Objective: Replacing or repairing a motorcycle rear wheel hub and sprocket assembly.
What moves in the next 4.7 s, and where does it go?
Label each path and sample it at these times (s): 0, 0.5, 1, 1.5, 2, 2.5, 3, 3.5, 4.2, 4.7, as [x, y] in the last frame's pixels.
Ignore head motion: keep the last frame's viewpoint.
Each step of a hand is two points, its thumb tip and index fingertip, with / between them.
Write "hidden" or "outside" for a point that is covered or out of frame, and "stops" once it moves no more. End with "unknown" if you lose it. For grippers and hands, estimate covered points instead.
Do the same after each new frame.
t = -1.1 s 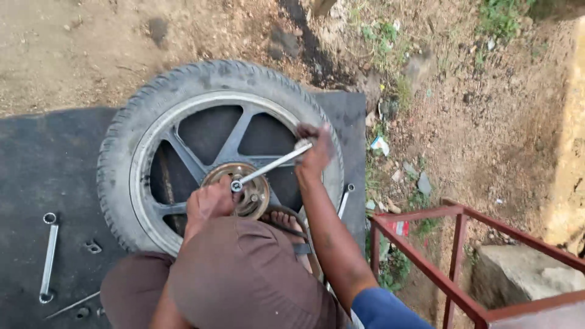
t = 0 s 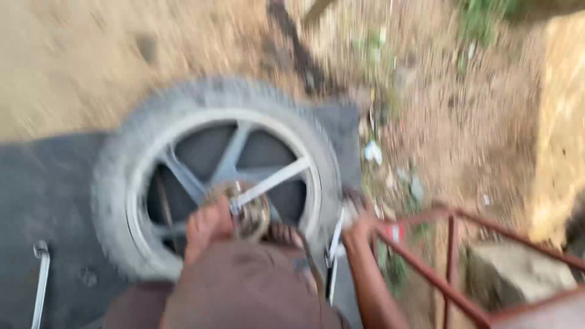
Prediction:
chrome T-handle socket wrench: [249, 196] [259, 198] [264, 196] [261, 194] [259, 193] [256, 185] [253, 214] [250, 239] outside outside
small crumpled white rag: [348, 216] [309, 170] [351, 205] [364, 216] [358, 214] [328, 187] hidden hidden hidden hidden
left hand: [238, 220]/[227, 207] [251, 206]/[236, 202] [251, 205]/[236, 201] [242, 204]/[236, 206] [248, 206]/[234, 209] [248, 205]/[233, 198] [249, 202]/[230, 197] [226, 230]/[199, 212] outside [203, 291]/[163, 282]
right hand: [357, 184]/[350, 177] [336, 144]/[321, 152] [369, 176]/[351, 174] [382, 196]/[363, 189] [363, 194]/[357, 192] [343, 170]/[329, 177] [311, 182]/[311, 172] [321, 174]/[325, 152] [324, 170]/[326, 153] [270, 208]/[256, 183]

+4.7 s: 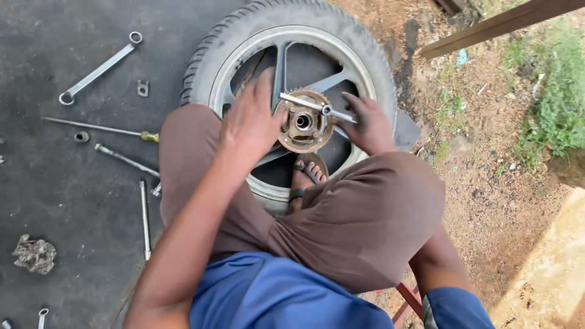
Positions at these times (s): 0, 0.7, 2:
chrome T-handle socket wrench: [333, 112] [297, 100] [319, 96]
left hand: [284, 115]/[274, 77] [279, 140]/[259, 105] [261, 104]/[255, 88]
right hand: [336, 123]/[346, 94] [311, 118]/[326, 111] [343, 122]/[352, 112]

